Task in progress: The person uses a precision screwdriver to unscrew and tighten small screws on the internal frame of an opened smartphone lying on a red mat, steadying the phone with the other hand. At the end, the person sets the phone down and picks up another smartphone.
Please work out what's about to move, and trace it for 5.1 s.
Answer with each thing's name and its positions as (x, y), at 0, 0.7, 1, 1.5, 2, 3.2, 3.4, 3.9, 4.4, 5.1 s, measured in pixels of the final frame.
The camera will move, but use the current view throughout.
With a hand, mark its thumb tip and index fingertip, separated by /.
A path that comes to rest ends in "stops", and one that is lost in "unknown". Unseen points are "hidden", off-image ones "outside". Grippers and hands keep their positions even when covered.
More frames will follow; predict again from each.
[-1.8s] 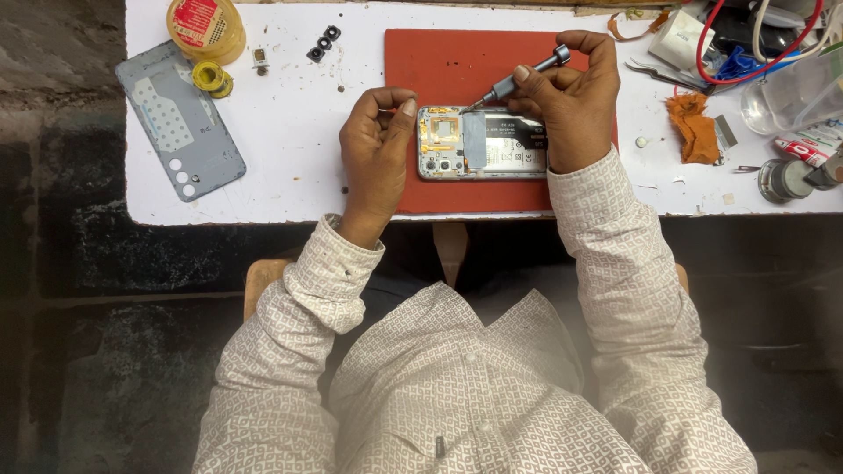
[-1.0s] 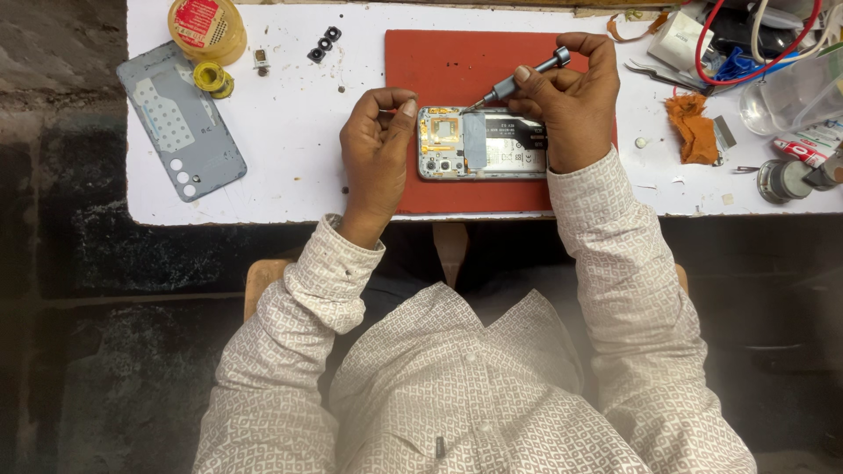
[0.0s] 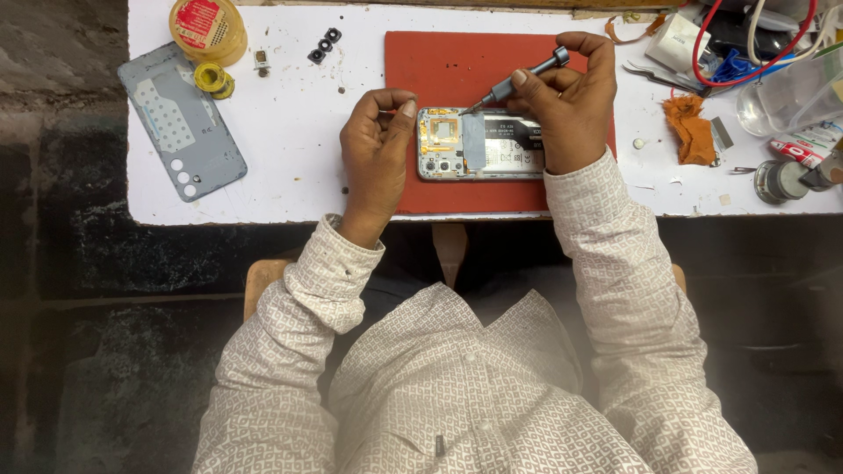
grey precision screwdriver: (515, 80) (504, 84) (502, 93) (479, 78) (474, 77) (478, 75) (473, 73) (483, 74) (473, 73) (477, 78)
right hand: (519, 73)/(563, 41) (499, 92)/(534, 45) (500, 102)/(532, 59) (472, 89)/(487, 27) (471, 90)/(484, 29) (467, 84)/(484, 22) (469, 92)/(481, 28) (475, 88)/(490, 21) (473, 89)/(481, 24) (468, 91)/(479, 33)

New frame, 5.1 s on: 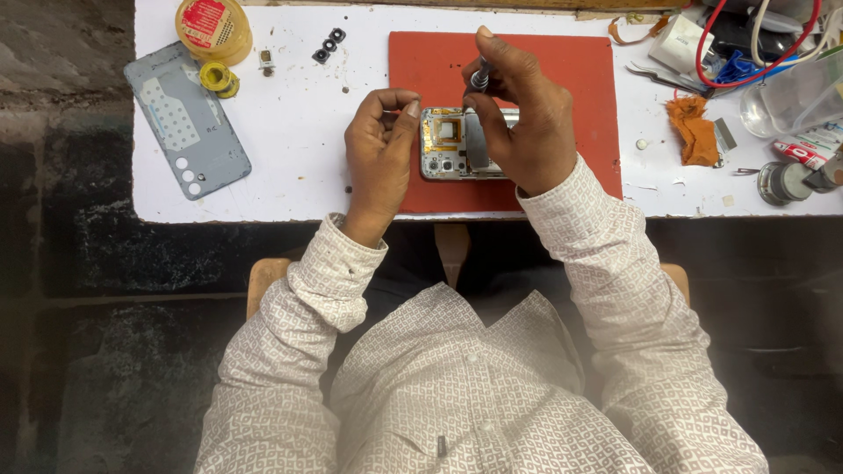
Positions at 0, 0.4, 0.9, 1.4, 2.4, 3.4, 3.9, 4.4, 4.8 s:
grey precision screwdriver: (478, 80) (481, 80) (564, 48) (524, 54) (506, 84) (509, 93) (517, 97) (491, 140) (481, 143)
left hand: (414, 106)/(419, 102) (416, 106)/(419, 102) (415, 107)/(418, 103) (414, 107)/(418, 103) (445, 127)/(447, 120) (436, 120)/(435, 121) (428, 117)/(434, 121) (394, 101)/(410, 107) (396, 101)/(410, 108)
right hand: (469, 92)/(480, 35) (468, 93)/(483, 35) (530, 59)/(601, 18) (507, 60)/(552, 32) (519, 74)/(555, 38) (494, 102)/(567, 72) (503, 105)/(577, 75) (482, 152)/(532, 111) (470, 154)/(513, 109)

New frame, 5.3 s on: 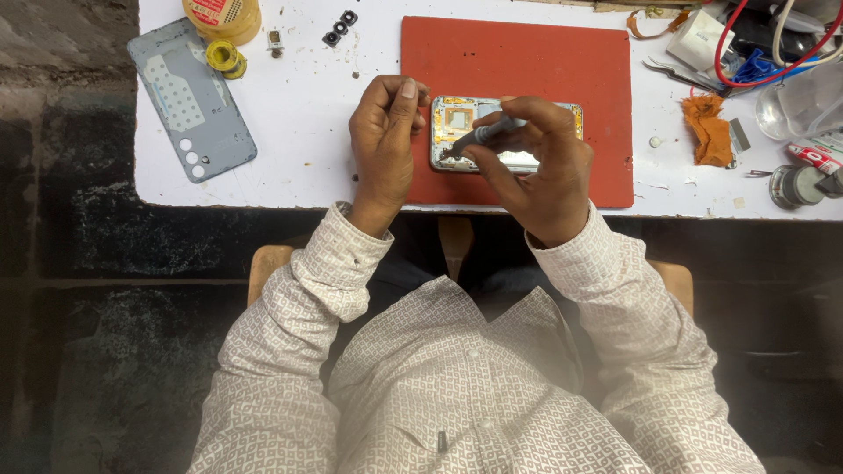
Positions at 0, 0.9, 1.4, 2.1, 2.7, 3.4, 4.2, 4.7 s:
grey precision screwdriver: (485, 134) (441, 139) (446, 135) (448, 133) (458, 133) (451, 134) (444, 143) (573, 36)
left hand: (410, 88)/(423, 94) (409, 87)/(423, 95) (409, 86)/(422, 93) (410, 86)/(423, 94) (409, 88)/(423, 94) (411, 88)/(424, 94) (417, 87)/(426, 93) (468, 182)/(458, 90)
right hand: (469, 148)/(508, 98) (439, 152)/(442, 105) (439, 157)/(445, 94) (441, 157)/(449, 91) (440, 146)/(462, 99) (442, 153)/(451, 103) (449, 156)/(450, 119) (547, 54)/(616, 14)

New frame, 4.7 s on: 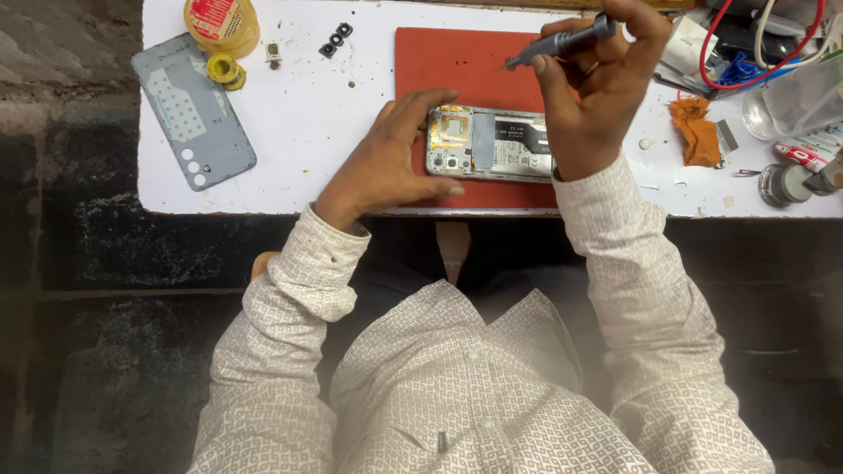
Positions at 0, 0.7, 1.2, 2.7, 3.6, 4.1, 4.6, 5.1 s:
grey precision screwdriver: (558, 45) (522, 45) (509, 100) (502, 109) (490, 80) (477, 77) (473, 78) (451, 77)
left hand: (462, 186)/(450, 97) (469, 177)/(455, 101) (443, 120)/(442, 111) (425, 111)/(430, 111) (408, 93)/(414, 93) (410, 94)/(415, 91) unknown
right hand: (534, 62)/(598, 23) (508, 55)/(555, 24) (497, 108)/(554, 79) (490, 118)/(546, 96) (479, 96)/(527, 40) (465, 91)/(500, 37) (461, 89)/(494, 38) (443, 93)/(459, 36)

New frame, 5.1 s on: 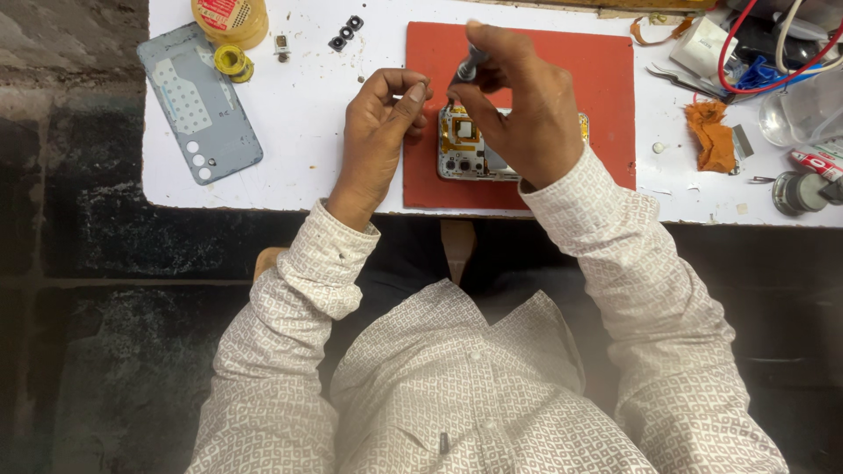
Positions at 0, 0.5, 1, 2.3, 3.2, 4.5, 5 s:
grey precision screwdriver: (465, 71) (453, 70) (449, 70) (458, 68) (455, 70) (514, 35) (529, 54)
left hand: (420, 89)/(424, 87) (420, 89)/(424, 86) (421, 90)/(426, 87) (424, 90)/(426, 85) (423, 90)/(426, 86) (451, 126)/(446, 94) (453, 115)/(451, 93)
right hand: (455, 88)/(475, 29) (453, 81)/(460, 15) (445, 93)/(454, 32) (449, 84)/(466, 24) (448, 88)/(460, 25) (508, 40)/(547, 10) (537, 49)/(590, 11)

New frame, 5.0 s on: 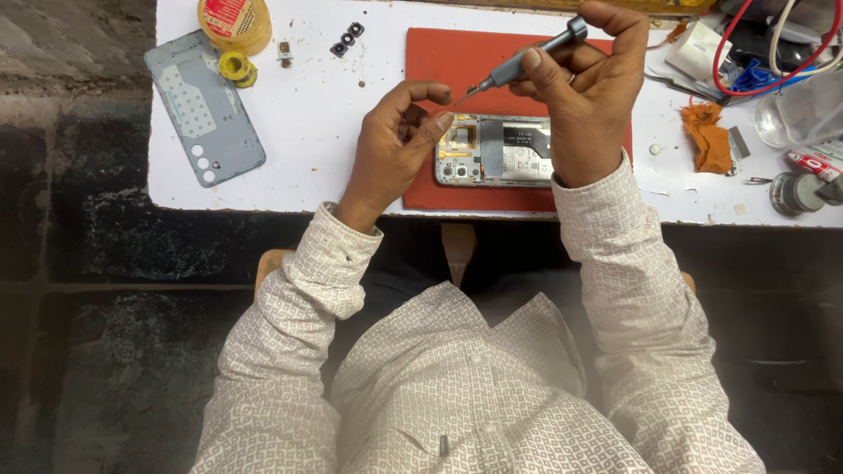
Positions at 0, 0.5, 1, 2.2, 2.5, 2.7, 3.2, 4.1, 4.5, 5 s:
grey precision screwdriver: (524, 61) (522, 71) (522, 72) (511, 89) (504, 108) (486, 124) (473, 131) (473, 126) (455, 140) (446, 138)
left hand: (451, 119)/(449, 98) (455, 122)/(451, 124) (453, 122)/(446, 122) (454, 127)/(447, 126) (436, 108)/(438, 118) (424, 100)/(429, 111) stops
right hand: (532, 56)/(584, 19) (525, 62)/(578, 30) (522, 70)/(582, 31) (497, 104)/(563, 55) (492, 124)/(549, 75) (477, 141)/(519, 87) (466, 150)/(494, 90) (463, 143)/(492, 83) (450, 155)/(460, 100) (448, 165)/(455, 109)

